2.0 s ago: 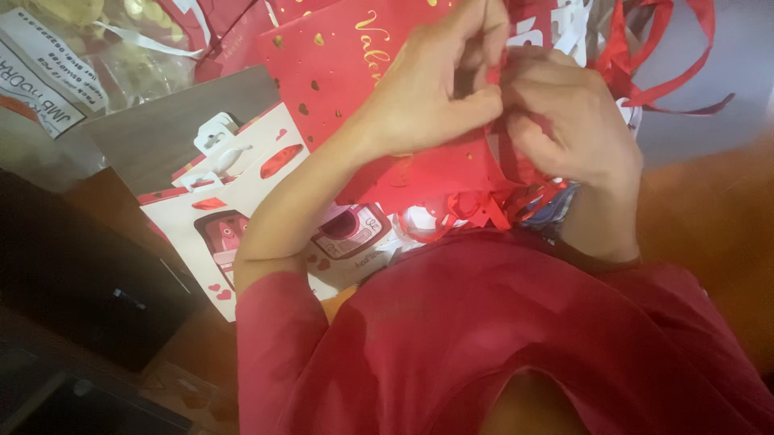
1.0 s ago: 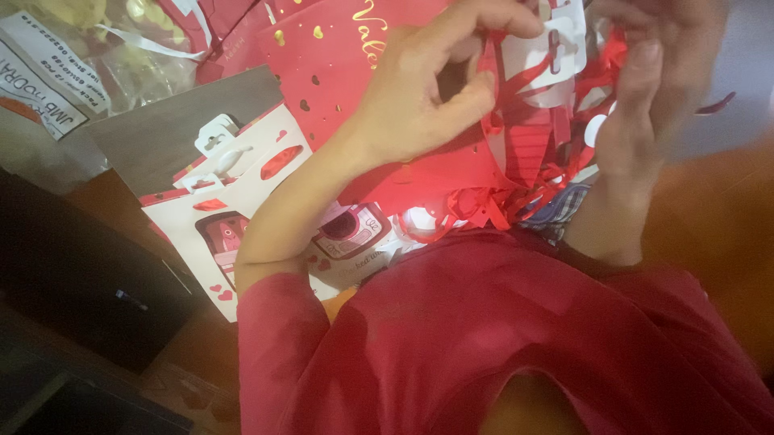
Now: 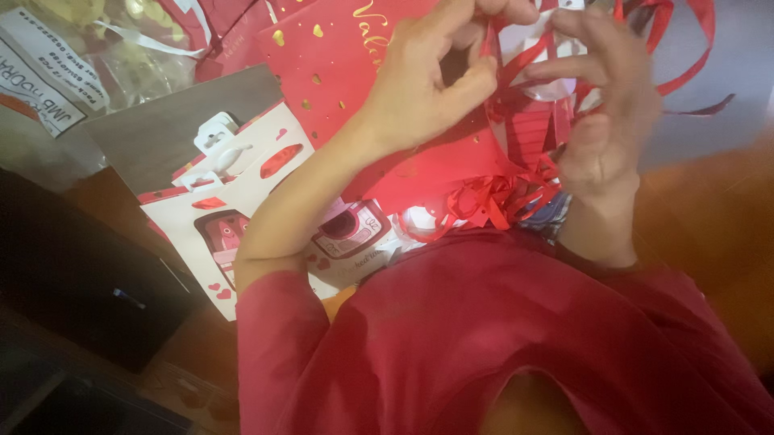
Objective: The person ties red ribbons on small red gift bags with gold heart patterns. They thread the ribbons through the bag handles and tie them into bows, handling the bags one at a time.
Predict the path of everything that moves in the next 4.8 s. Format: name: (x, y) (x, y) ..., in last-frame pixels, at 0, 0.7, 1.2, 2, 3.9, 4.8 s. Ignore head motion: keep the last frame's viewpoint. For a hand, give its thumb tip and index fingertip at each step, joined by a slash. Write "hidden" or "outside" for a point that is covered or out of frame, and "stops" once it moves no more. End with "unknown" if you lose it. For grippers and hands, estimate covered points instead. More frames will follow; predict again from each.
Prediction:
red gift bag with gold hearts: (375, 85) (373, 85) (377, 83) (380, 75) (285, 145) (285, 145)
red satin ribbon: (522, 60) (526, 73) (529, 77) (520, 33) hidden hidden
left hand: (483, 63)/(516, 16) (480, 60)/(508, 5) (476, 69)/(512, 12) (519, 121)/(544, 67) (501, 12)/outside (499, 17)/outside
right hand: (601, 125)/(589, 20) (625, 133)/(585, 21) (591, 161)/(582, 4) (539, 108)/(531, 96) unknown

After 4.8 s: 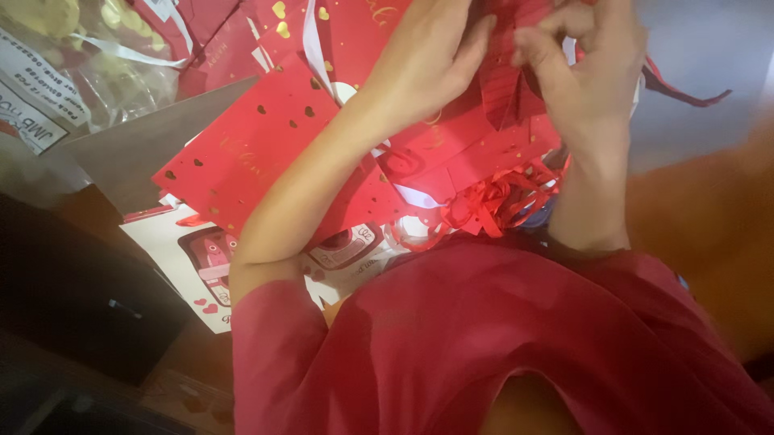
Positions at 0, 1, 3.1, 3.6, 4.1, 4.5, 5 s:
red gift bag with gold hearts: (423, 66) (425, 73) (442, 71) (440, 69) (443, 66) stops
red satin ribbon: (532, 30) (512, 49) (498, 22) (483, 49) (471, 71) (472, 76) (478, 74)
left hand: (486, 25)/outside (505, 79)/(487, 35) unknown
right hand: (524, 34)/outside (529, 57)/(527, 49) (520, 59)/(523, 22) (508, 83)/(505, 59) outside/(550, 17) (527, 12)/(525, 6) (513, 24)/(510, 14)

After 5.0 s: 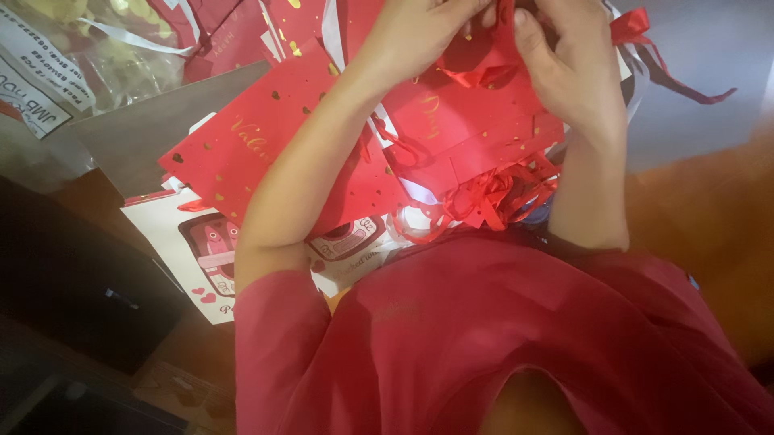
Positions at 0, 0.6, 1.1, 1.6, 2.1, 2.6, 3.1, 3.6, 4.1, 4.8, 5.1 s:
red gift bag with gold hearts: (447, 58) (447, 55) (451, 58) (448, 56) (444, 55) (444, 57) (482, 37) (498, 43) (408, 76) stops
red satin ribbon: (484, 70) (487, 67) (521, 23) (527, 19) (583, 12) hidden hidden hidden hidden hidden hidden
right hand: (520, 20)/(518, 10) outside outside outside outside (567, 50)/(550, 60) (552, 124)/(570, 125) (576, 159)/(580, 186) (528, 92)/(524, 61) (586, 53)/(561, 35) (648, 16)/(618, 1)

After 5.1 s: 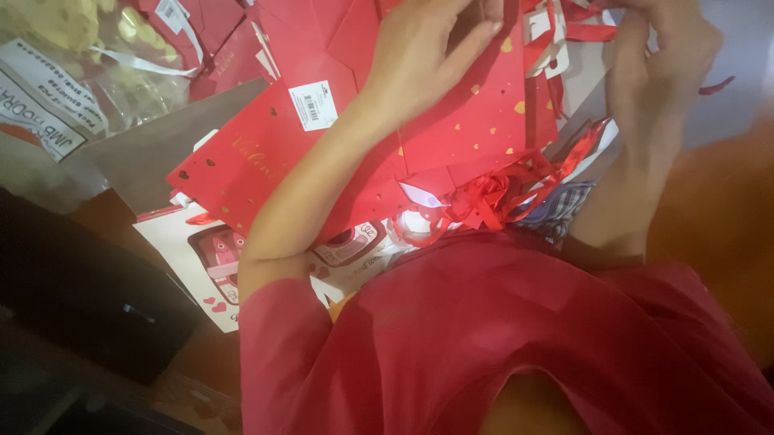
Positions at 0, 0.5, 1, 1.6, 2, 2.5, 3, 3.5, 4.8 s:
red satin ribbon: hidden hidden (673, 6) (577, 30) (545, 25) (535, 94) (538, 93) (535, 90) (478, 43)
left hand: (492, 24)/(485, 16) (479, 29)/(481, 15) (476, 26)/(484, 10) (504, 54)/(514, 24) (497, 76)/(517, 41) (465, 61)/(484, 53) (470, 61)/(503, 54) (468, 93)/(484, 54) unknown
right hand: (638, 14)/(607, 0) (576, 75)/(585, 63) (662, 22)/(676, 8) (609, 50)/(644, 31) (548, 39)/(564, 22) (517, 94)/(519, 86) (522, 91)/(526, 82) (520, 85)/(526, 78) (490, 86)/(504, 77)

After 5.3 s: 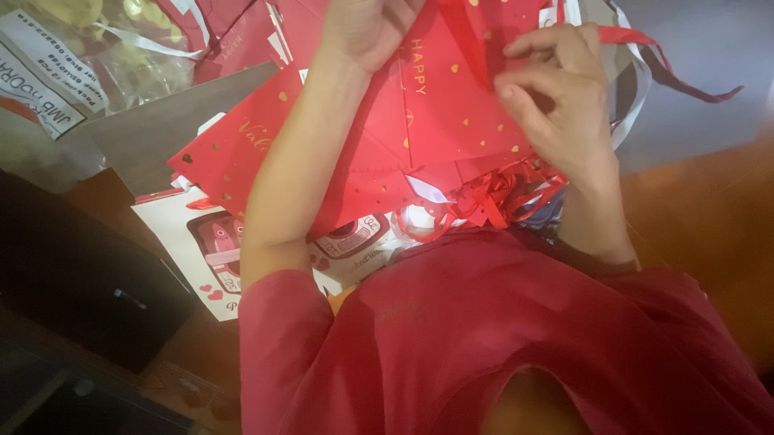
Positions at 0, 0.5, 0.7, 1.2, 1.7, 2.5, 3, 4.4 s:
red gift bag with gold hearts: (402, 70) (403, 70) (399, 71) (399, 70) (398, 70) (401, 69) (402, 68) (385, 76)
red satin ribbon: (485, 60) (480, 79) (481, 87) (478, 89) (477, 88) (491, 81) (501, 60) hidden
right hand: (507, 94)/(503, 89) (542, 57)/(550, 12) (540, 49)/outside (536, 29)/outside (527, 18)/(517, 11) outside (614, 23)/(611, 9) (506, 137)/(497, 122)

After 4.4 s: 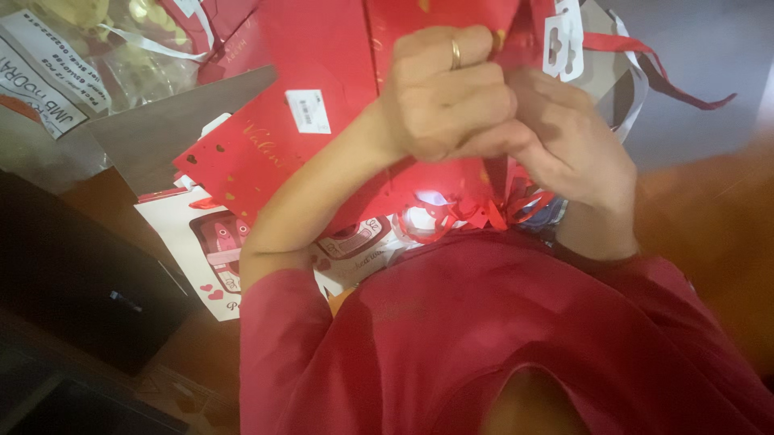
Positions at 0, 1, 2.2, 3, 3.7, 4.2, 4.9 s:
red gift bag with gold hearts: (387, 79) (351, 83) (305, 126) stops
red satin ribbon: (663, 83) (663, 83) (638, 61) (607, 24) (536, 30) (508, 39) (542, 25)
left hand: (528, 126)/(491, 107) (547, 140)/(573, 123) (516, 98)/(548, 15) (534, 78)/outside (524, 32)/(518, 18) (496, 4)/(482, 14) (516, 24)/(519, 14)
right hand: (506, 140)/(497, 125) (468, 131)/(469, 113) (592, 55)/(594, 35) (602, 23)/(601, 19) (560, 42)/(537, 40) (520, 88)/(500, 80) (574, 36)/(564, 19)

